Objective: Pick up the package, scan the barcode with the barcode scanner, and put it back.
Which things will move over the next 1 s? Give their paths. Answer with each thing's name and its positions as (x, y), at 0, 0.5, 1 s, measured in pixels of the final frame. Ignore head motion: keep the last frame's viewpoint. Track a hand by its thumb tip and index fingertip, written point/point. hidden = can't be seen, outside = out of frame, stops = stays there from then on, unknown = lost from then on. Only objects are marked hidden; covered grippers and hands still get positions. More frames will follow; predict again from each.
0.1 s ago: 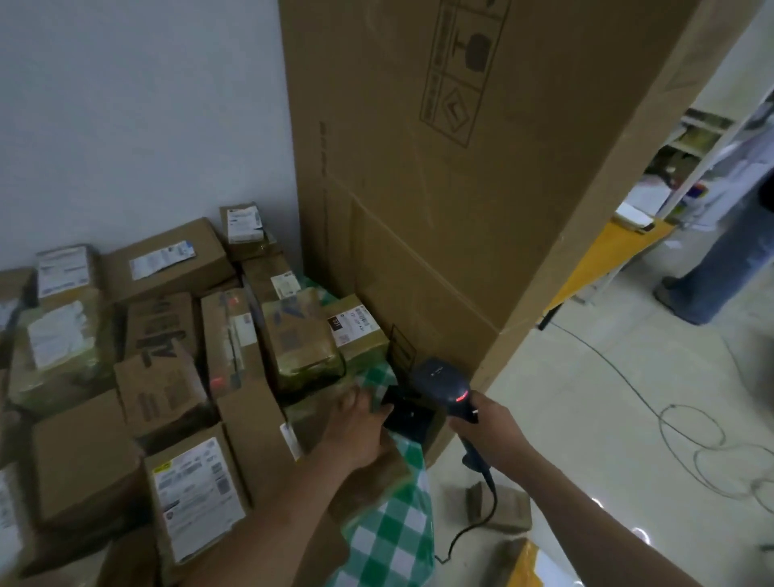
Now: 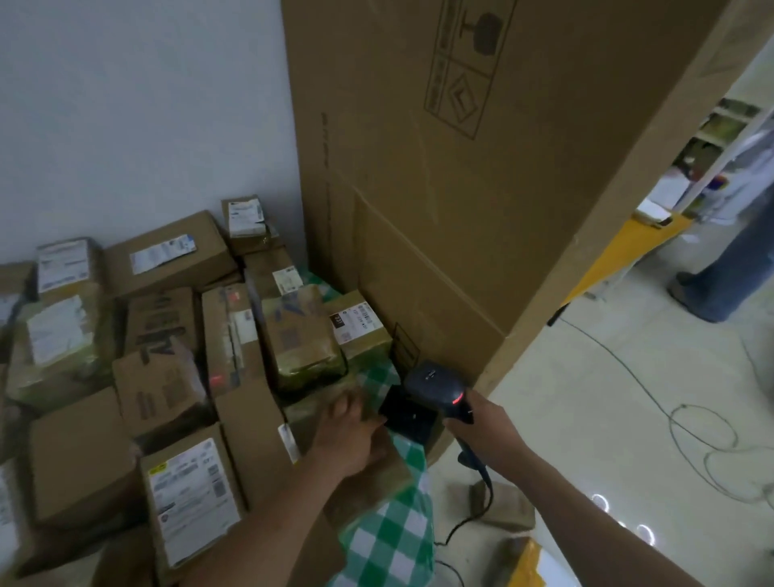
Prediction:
black handheld barcode scanner: (443, 395) (402, 386) (380, 397)
left hand: (384, 444)/(385, 408) (360, 448)/(356, 402) (334, 423)/(329, 390)
right hand: (448, 419)/(454, 408) (409, 399)/(416, 392) (379, 411)/(390, 399)

